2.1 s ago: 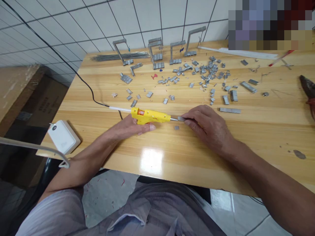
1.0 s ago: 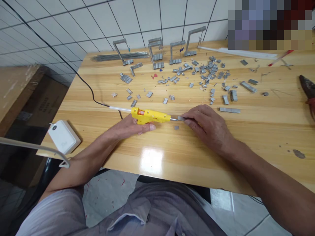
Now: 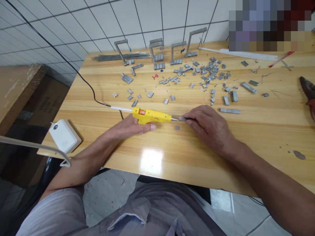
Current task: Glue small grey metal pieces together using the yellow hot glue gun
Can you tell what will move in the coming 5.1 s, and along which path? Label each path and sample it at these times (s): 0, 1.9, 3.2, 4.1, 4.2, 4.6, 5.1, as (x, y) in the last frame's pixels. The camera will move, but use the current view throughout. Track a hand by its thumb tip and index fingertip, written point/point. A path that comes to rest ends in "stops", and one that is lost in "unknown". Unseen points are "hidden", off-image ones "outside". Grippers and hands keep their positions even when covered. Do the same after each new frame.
yellow hot glue gun: (149, 116) (113, 79) (112, 84) stops
grey metal strip: (183, 118) (187, 117) (182, 128) stops
left hand: (159, 129)/(149, 128) (114, 85)/(108, 81) (174, 129)/(175, 128) stops
right hand: (187, 120)/(181, 119) (191, 118)/(186, 119) (187, 128)/(184, 128) stops

